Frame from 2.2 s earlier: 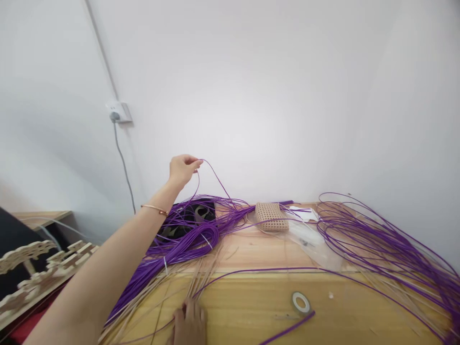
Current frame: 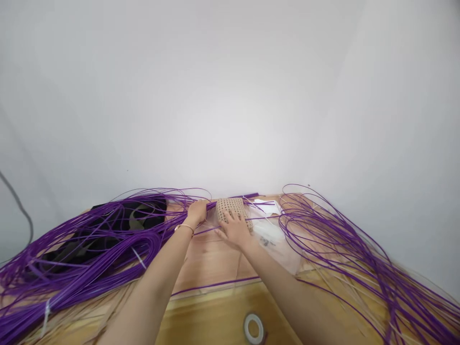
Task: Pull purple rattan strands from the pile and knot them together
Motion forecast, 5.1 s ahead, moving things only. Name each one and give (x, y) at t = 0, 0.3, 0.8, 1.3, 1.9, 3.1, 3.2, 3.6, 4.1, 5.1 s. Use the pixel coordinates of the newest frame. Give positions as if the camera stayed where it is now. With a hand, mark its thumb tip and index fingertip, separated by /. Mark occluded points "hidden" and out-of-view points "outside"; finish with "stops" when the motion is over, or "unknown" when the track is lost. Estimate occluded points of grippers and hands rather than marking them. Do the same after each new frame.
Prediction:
tied bundle of purple rattan strands: hidden (123, 252) (120, 256) (114, 266) (130, 263) (130, 268) (130, 267) (129, 264) (133, 262) (91, 280)
long purple rattan strand: hidden hidden hidden hidden (266, 182) (245, 197) (245, 197) (242, 197) (224, 197) (125, 109)
small woven beige basket: (232, 213) (234, 215) (233, 216) (231, 223) stops
right hand: (215, 232)/(216, 223) (215, 241)/(218, 227) (210, 216)/(209, 217) (232, 182)/(228, 181) (236, 195)/(236, 195) (234, 204)/(233, 199) (235, 203)/(232, 198) (236, 201)/(233, 201) (247, 201)/(244, 203) (217, 183)/(219, 185)

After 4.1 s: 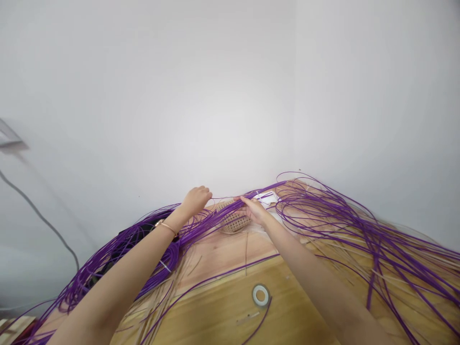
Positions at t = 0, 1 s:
tied bundle of purple rattan strands: (160, 264) (131, 286)
long purple rattan strand: (219, 198) (129, 155)
left hand: (206, 198)/(208, 204) (128, 153)/(129, 153)
right hand: (239, 198)/(236, 200) (214, 188)/(217, 189)

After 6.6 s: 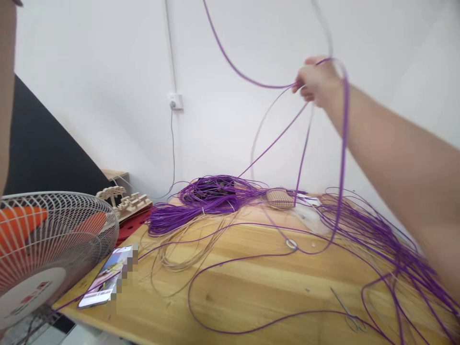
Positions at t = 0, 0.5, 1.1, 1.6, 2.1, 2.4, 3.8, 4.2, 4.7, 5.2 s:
long purple rattan strand: (277, 86) (249, 107) (246, 245) (270, 246) (270, 250) (245, 238) (320, 152) (308, 199) (282, 292) (239, 227)
right hand: (299, 83)/(296, 70) (335, 112)/(313, 102) (252, 238)/(244, 242) (255, 254)/(247, 259) (255, 258)/(247, 262) (250, 230)/(249, 235) (392, 141)/(412, 182) unknown

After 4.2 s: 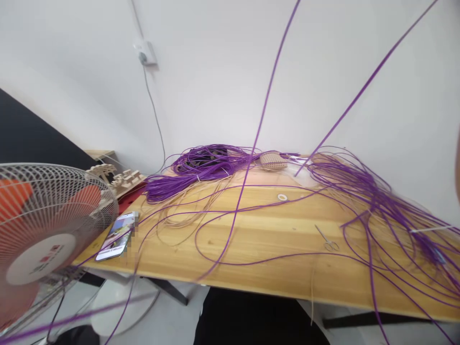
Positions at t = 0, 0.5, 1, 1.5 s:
long purple rattan strand: (297, 140) (271, 221) (230, 174) (264, 85)

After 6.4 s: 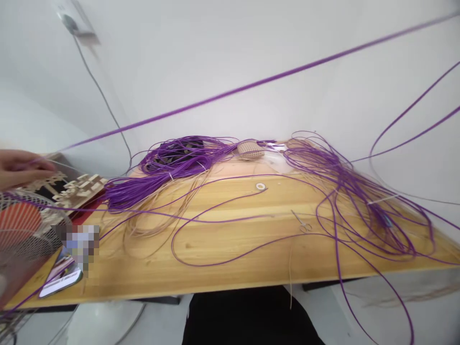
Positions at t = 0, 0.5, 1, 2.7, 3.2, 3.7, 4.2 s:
long purple rattan strand: hidden hidden (198, 319) (227, 170) (183, 187) (209, 176) (218, 193)

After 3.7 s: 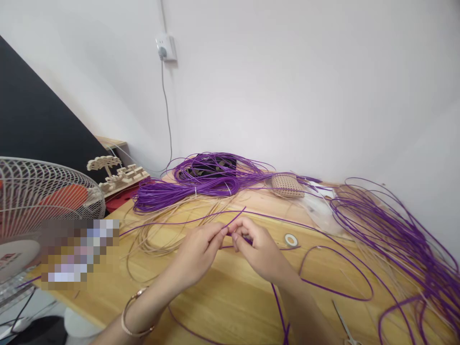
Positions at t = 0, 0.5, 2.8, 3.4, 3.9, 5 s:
long purple rattan strand: (231, 222) (237, 246) (308, 292) (300, 293) (302, 264) (243, 205)
left hand: (227, 230)/(227, 246) (188, 229)/(185, 242) unknown
right hand: (232, 236)/(228, 235) (284, 208)/(280, 208) (301, 277)/(310, 296) (301, 281)/(307, 292) (350, 249)/(343, 258) (252, 151)/(267, 173)

